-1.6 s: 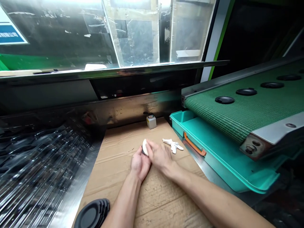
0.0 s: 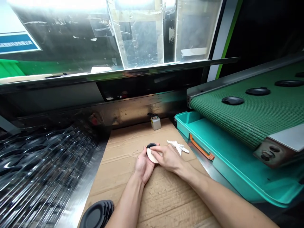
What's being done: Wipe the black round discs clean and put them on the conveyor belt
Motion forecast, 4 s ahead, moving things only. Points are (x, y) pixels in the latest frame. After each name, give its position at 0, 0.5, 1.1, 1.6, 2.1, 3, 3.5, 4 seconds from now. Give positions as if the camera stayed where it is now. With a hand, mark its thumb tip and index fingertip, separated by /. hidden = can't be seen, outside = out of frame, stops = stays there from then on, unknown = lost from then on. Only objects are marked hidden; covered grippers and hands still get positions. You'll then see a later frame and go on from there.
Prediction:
black round disc: (152, 149) (149, 150) (141, 145) (142, 147) (153, 150) (145, 146) (149, 153) hidden
cream half-round wiping sponge: (152, 156) (161, 140) (158, 151) (159, 152) (159, 149) (161, 144) (161, 147) hidden
left hand: (148, 146)/(154, 143) (144, 146)/(150, 143) (134, 143)/(144, 141) (134, 145)/(146, 142) (163, 151)/(148, 138) (148, 146)/(146, 141) (146, 144)/(151, 148) unknown
right hand: (155, 148)/(152, 145) (164, 138)/(162, 134) (160, 148)/(157, 145) (160, 148)/(158, 145) (161, 151)/(157, 147) (160, 145)/(160, 140) (161, 145)/(163, 142) unknown

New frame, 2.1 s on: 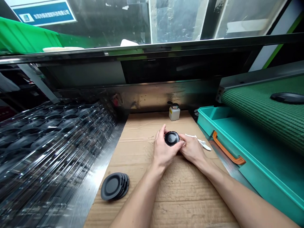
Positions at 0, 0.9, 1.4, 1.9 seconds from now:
black round disc: (171, 138) (162, 133) (166, 141) hidden
left hand: (183, 141)/(167, 125) (167, 133)/(164, 129) (165, 131)/(169, 136) unknown
right hand: (179, 141)/(174, 137) (179, 135)/(178, 131) (179, 136)/(180, 133) unknown

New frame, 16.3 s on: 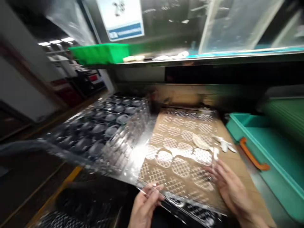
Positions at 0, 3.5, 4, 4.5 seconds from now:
clear plastic tray: (183, 158) (78, 129) (84, 125) (97, 123)
left hand: (159, 193)/(158, 186) (45, 148)/(49, 162) unknown
right hand: (222, 170)/(218, 160) (118, 117)/(125, 126) (117, 119)/(120, 135) (125, 118)/(130, 120)

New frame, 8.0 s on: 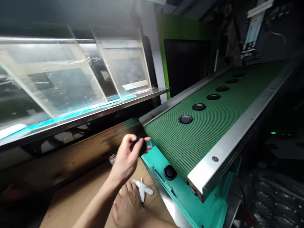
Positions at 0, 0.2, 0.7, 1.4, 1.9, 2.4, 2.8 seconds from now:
cream half-round wiping sponge: hidden (106, 202) outside (90, 214) outside outside outside
black round disc: (138, 146) (88, 212) outside outside outside outside outside
left hand: (143, 142)/(140, 143) (81, 198)/(95, 190) outside/(84, 218) outside/(86, 219) outside/(86, 217) outside/(88, 220) outside/(91, 216)

